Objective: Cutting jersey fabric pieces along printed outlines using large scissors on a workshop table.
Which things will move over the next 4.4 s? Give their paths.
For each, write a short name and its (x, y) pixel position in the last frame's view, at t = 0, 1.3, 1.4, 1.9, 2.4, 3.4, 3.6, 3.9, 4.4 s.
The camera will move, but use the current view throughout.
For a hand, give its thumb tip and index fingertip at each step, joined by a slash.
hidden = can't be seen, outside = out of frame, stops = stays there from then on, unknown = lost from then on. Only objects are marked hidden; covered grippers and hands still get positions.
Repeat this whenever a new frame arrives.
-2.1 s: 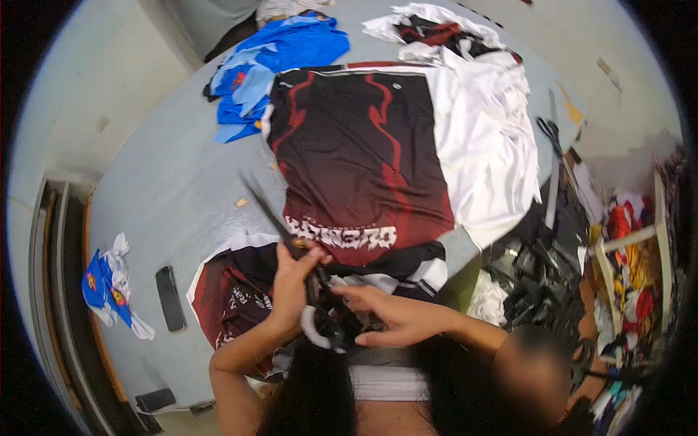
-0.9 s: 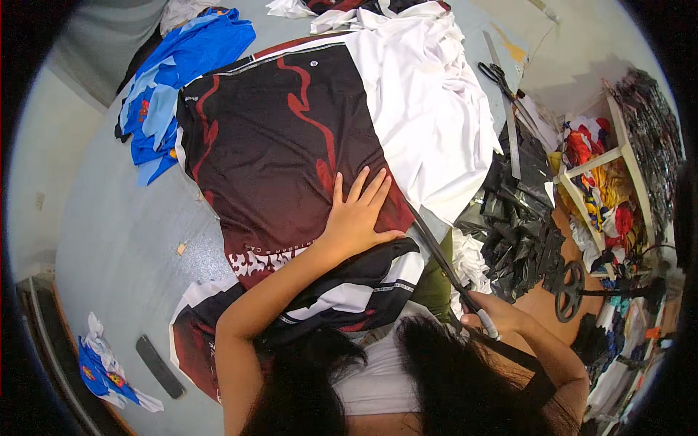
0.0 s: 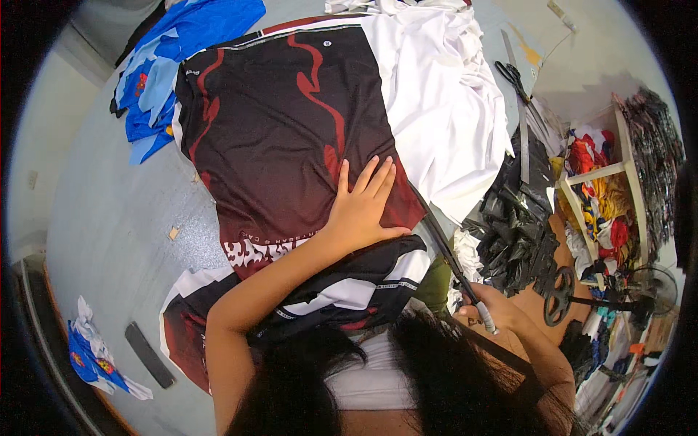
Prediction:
large scissors with white-wrapped handle: (450, 259) (448, 255) (449, 255) (448, 257) (437, 239) (430, 231) (428, 223) (426, 225) (425, 218)
right hand: (456, 312)/(467, 306) (451, 311)/(470, 302) (452, 310)/(469, 302) (450, 309)/(466, 308) (433, 288)/(447, 283) (421, 263)/(441, 277) (417, 250)/(441, 272) (414, 250)/(434, 269) (414, 239)/(433, 269)

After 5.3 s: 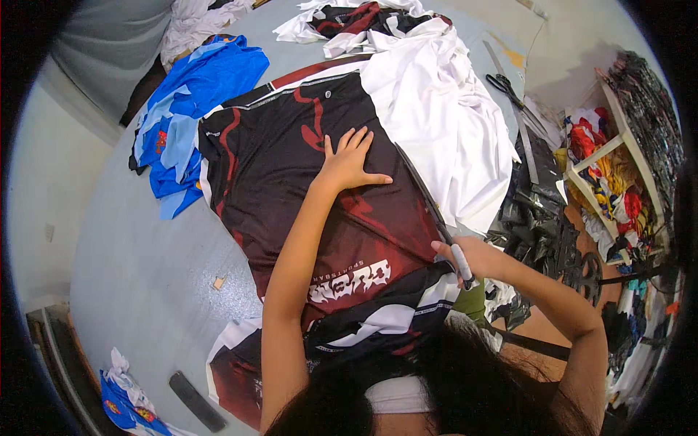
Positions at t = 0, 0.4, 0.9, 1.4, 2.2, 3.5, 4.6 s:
large scissors with white-wrapped handle: (438, 221) (435, 213) (427, 199) (418, 187) (402, 162) (510, 252) (502, 219)
black and maroon printed jersey fabric sheet: (327, 198) (325, 199) hidden hidden (322, 201) (342, 213) (360, 221)
right hand: (433, 243)/(454, 272) (427, 229)/(447, 256) (419, 220)/(430, 236) (407, 208)/(433, 231) (388, 177)/(395, 197) (528, 295)/(525, 298) (515, 261)/(513, 261)

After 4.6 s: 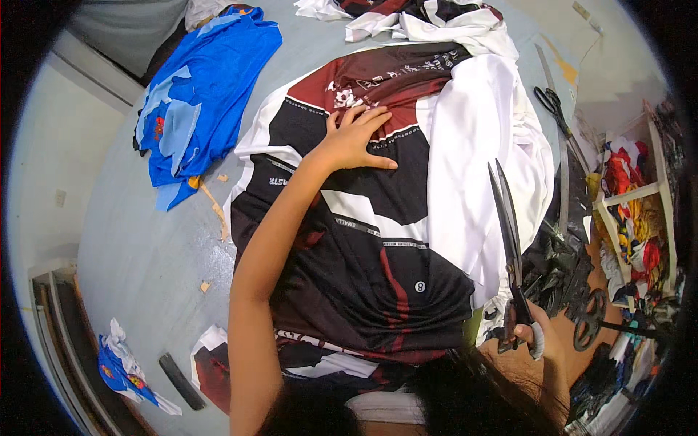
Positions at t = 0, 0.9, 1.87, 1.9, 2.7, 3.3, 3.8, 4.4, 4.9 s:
large scissors with white-wrapped handle: (515, 275) (508, 270) (505, 273) (505, 273) (528, 266) (490, 194) (466, 309) (461, 353) (434, 329)
black and maroon printed jersey fabric sheet: (360, 240) (358, 242) (359, 243) (359, 243) (344, 201) (327, 218) (317, 245) (315, 270) (319, 253)
left hand: (391, 171)/(386, 116) (391, 187)/(405, 139) (389, 187)/(388, 124) (389, 187)/(387, 124) (337, 74)/(326, 53) (342, 192)/(324, 148) (388, 259)/(385, 212) (362, 383)/(389, 379) (383, 264)/(378, 193)
right hand: (513, 330)/(513, 321) (508, 323)/(509, 319) (506, 324)/(505, 319) (506, 324)/(505, 320) (511, 314)/(515, 307) (486, 231)/(470, 236) (468, 364)/(472, 349) (460, 406)/(467, 386) (425, 378)/(441, 362)

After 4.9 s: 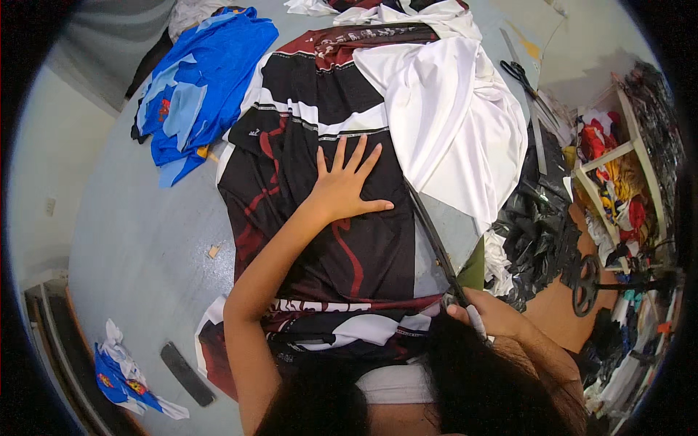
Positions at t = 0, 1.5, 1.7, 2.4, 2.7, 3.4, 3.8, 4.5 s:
large scissors with white-wrapped handle: (446, 265) (441, 243) (443, 245) (428, 227) (427, 226) (424, 221) (414, 211) (403, 201)
right hand: (449, 311)/(457, 303) (444, 287)/(470, 286) (445, 288)/(471, 286) (426, 264)/(458, 270) (428, 261)/(453, 265) (421, 253)/(450, 260) (410, 241)/(440, 252) (399, 230)/(430, 245)

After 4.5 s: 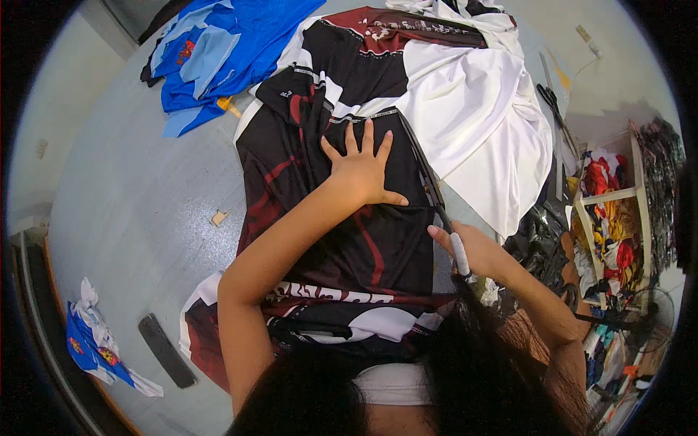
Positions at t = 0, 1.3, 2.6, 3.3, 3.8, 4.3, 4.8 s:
large scissors with white-wrapped handle: (436, 198) (445, 205) (488, 252) (502, 149) (493, 138) stops
black and maroon printed jersey fabric sheet: (342, 194) (324, 182) (315, 209) (337, 200) (326, 197) stops
left hand: (403, 208)/(386, 133) (365, 230)/(389, 151) (373, 282)/(381, 257) (397, 126)/(392, 106) (381, 151)/(388, 120) (381, 158)/(395, 125) (382, 159)/(397, 125)
right hand: (430, 227)/(452, 247) (446, 244)/(455, 258) (528, 288)/(526, 273) (507, 184)/(492, 186) (496, 157)/(488, 168) stops

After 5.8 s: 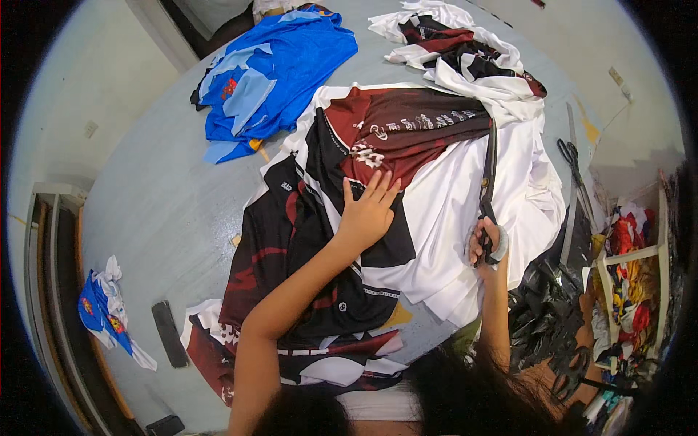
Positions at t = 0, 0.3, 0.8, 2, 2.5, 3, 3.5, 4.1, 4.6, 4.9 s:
large scissors with white-wrapped handle: (486, 198) (486, 198) (486, 195) (529, 140) (544, 146) (438, 153) (497, 157) (470, 341) (434, 328) (435, 328)
black and maroon printed jersey fabric sheet: (329, 238) (328, 235) (328, 237) (341, 214) (349, 223) (356, 246) (346, 220) (328, 245) (312, 248) (306, 246)
left hand: (385, 210)/(398, 180) (389, 205)/(395, 174) (402, 207)/(400, 174) (420, 108)/(423, 87) (421, 193)/(408, 157) (364, 245)/(352, 211) (380, 120)/(375, 109) (342, 325)/(353, 304) (367, 316)/(336, 261) (372, 319)/(333, 263)
right hand: (488, 215)/(480, 233) (487, 215)/(478, 230) (488, 215)/(479, 230) (523, 146)/(519, 159) (548, 161)/(536, 165) (430, 178)/(433, 186) (508, 187)/(499, 193) (505, 379)/(501, 362) (454, 372)/(451, 358) (452, 375)/(459, 359)

